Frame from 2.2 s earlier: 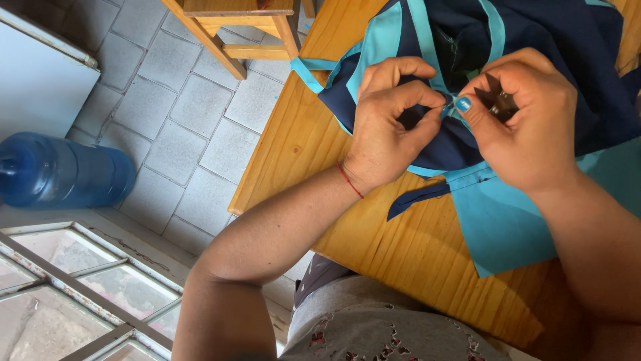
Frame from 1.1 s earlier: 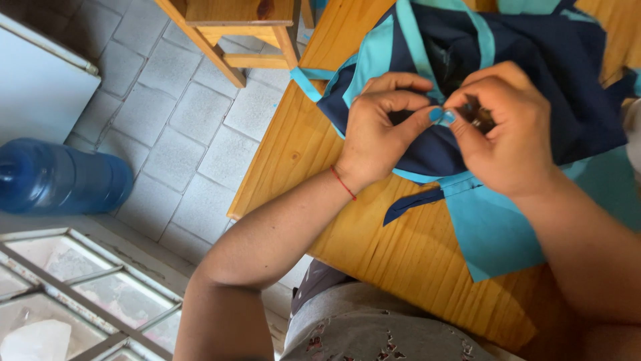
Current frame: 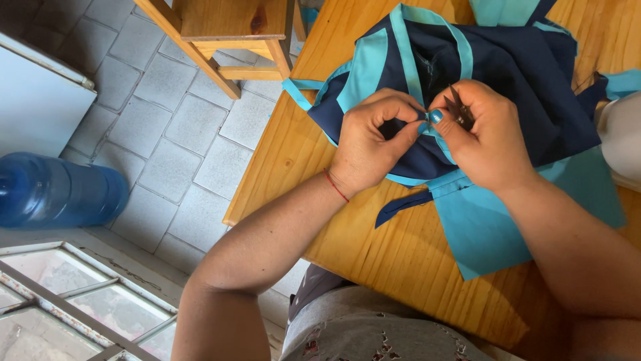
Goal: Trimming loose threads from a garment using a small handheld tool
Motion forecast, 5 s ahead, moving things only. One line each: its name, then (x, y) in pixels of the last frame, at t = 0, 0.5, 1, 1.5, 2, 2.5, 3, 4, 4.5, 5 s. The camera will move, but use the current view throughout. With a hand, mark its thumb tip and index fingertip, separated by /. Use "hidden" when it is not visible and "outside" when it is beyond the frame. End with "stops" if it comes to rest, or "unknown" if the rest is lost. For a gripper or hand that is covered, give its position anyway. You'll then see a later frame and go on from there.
small metal thread snips: (462, 112) (460, 111) (471, 109) (439, 112) (431, 111) (431, 111) (469, 113) (453, 130) (470, 119) (467, 109)
left hand: (422, 122)/(418, 128) (424, 119)/(420, 128) (414, 112)/(410, 117) (414, 112)/(410, 116) (415, 114)/(412, 117) (418, 115)/(416, 117) (422, 118)/(418, 125) (426, 124)/(417, 119) (424, 119)/(416, 125) (419, 123)/(415, 124)
right hand: (436, 112)/(438, 123) (430, 111)/(434, 116) (453, 111)/(462, 73) (435, 112)/(441, 91) (432, 110)/(435, 95) (431, 116)/(437, 90) (438, 111)/(451, 76) (434, 120)/(433, 117) (437, 112)/(442, 124) (432, 108)/(451, 100)

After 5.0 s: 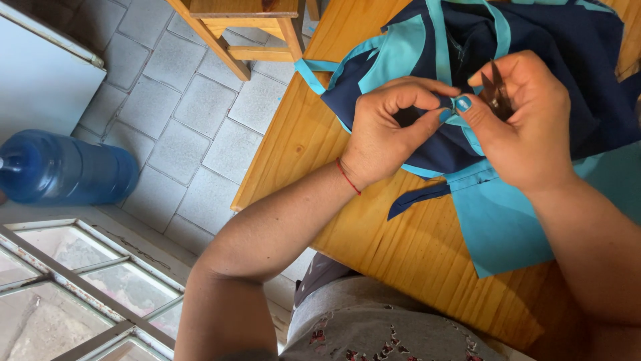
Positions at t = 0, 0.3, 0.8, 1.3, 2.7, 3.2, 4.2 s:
small metal thread snips: (498, 96) (469, 98) (466, 99) (465, 98) (491, 115) (497, 107) (467, 101)
left hand: (444, 111)/(439, 112) (441, 99)/(436, 106) (440, 100)/(436, 106) (439, 102)/(438, 108) (442, 105)/(436, 110) (454, 110)/(443, 117) (440, 97)/(429, 102)
right hand: (457, 94)/(480, 86) (460, 103)/(473, 70) (454, 99)/(471, 71) (452, 100)/(471, 72) (460, 107)/(455, 103) (465, 101)/(464, 106) (457, 102)/(473, 81)

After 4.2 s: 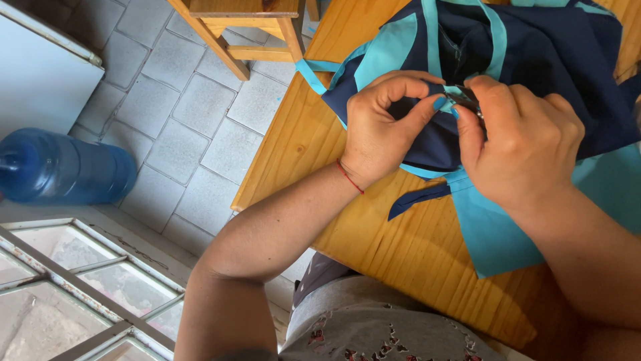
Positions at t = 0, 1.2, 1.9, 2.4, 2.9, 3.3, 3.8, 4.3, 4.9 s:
small metal thread snips: (469, 101) (526, 87) (501, 104) (500, 106) (488, 102) (470, 99) (469, 100) (465, 98) (470, 99)
left hand: (442, 98)/(432, 102) (445, 103)/(439, 108) (443, 109)/(437, 112) (450, 108)/(435, 117) (444, 99)/(432, 108) (442, 96)/(432, 103) (443, 98)/(432, 106) (445, 102)/(431, 109) (445, 103)/(435, 111)
right hand: (460, 102)/(475, 81) (494, 90)/(511, 50) (473, 100)/(468, 106) (467, 100)/(467, 109) (473, 102)/(484, 78) (461, 99)/(479, 82) (459, 99)/(478, 78) (454, 106)/(473, 76) (460, 100)/(474, 73)

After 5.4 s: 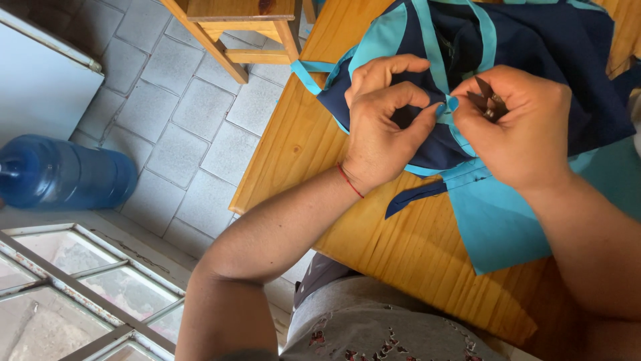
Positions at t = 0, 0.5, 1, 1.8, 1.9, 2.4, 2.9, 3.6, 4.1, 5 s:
small metal thread snips: (489, 103) (489, 103) (489, 96) (463, 96) (463, 95) (460, 95) (456, 92) (497, 91) (497, 93) (477, 107)
left hand: (438, 107)/(429, 116) (437, 100)/(423, 114) (446, 106)/(423, 113) (436, 94)/(417, 108) (437, 95)/(418, 108) (437, 97)/(419, 107) (436, 97)/(425, 104) (436, 97)/(417, 112) (440, 110)/(423, 119) (425, 102)/(433, 103)
right hand: (467, 99)/(456, 100) (462, 101)/(455, 105) (464, 98)/(460, 106) (454, 97)/(472, 79) (453, 97)/(471, 79) (451, 97)/(465, 78) (450, 99)/(461, 78) (478, 97)/(474, 60) (475, 90)/(471, 95) (459, 103)/(459, 96)

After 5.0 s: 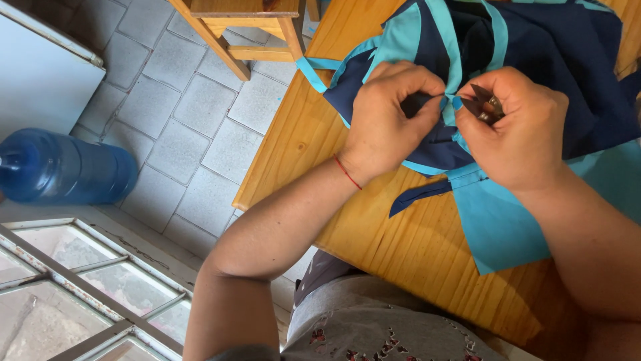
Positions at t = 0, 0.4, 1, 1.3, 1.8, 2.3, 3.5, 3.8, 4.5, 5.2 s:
small metal thread snips: (485, 106) (497, 102) (493, 95) (487, 94) (471, 94) (471, 94) (465, 94) (506, 94) (490, 103) (502, 92)
left hand: (433, 101)/(441, 102) (443, 114)/(456, 94) (448, 105)/(450, 110) (437, 93)/(438, 97) (441, 94)/(442, 98) (442, 95)/(442, 100) (441, 105)/(448, 104) (443, 103)/(448, 102) (440, 102)/(437, 104) (438, 105)/(439, 101)
right hand: (466, 103)/(466, 96) (469, 94)/(471, 99) (468, 91)/(475, 90) (474, 100)/(489, 68) (456, 95)/(478, 77) (456, 92)/(479, 78) (455, 103)/(468, 75) (467, 93)/(466, 83) (461, 106)/(469, 104) (470, 98)/(468, 103)

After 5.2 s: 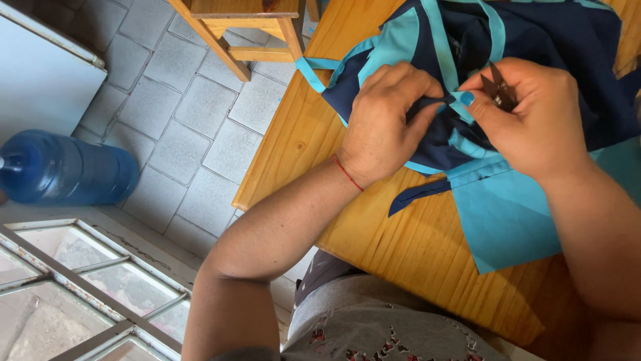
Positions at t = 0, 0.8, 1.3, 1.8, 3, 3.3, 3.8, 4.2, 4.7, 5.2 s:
small metal thread snips: (500, 91) (507, 93) (492, 110) (491, 106) (487, 102) (493, 92) (489, 85) (468, 95) stops
left hand: (435, 104)/(437, 100) (387, 48)/(354, 79) (434, 99)/(435, 107) (417, 115)/(417, 109) (441, 99)/(431, 93) (445, 98)/(450, 82) (437, 89)/(431, 80) (437, 92)/(432, 83) (438, 96)/(437, 81) (439, 96)/(439, 80)
right hand: (468, 97)/(465, 102) (487, 84)/(480, 80) (481, 91)/(474, 91) (473, 90)/(464, 95) (456, 94)/(456, 104) (453, 90)/(460, 97) (470, 91)/(482, 55) (451, 95)/(472, 79) stops

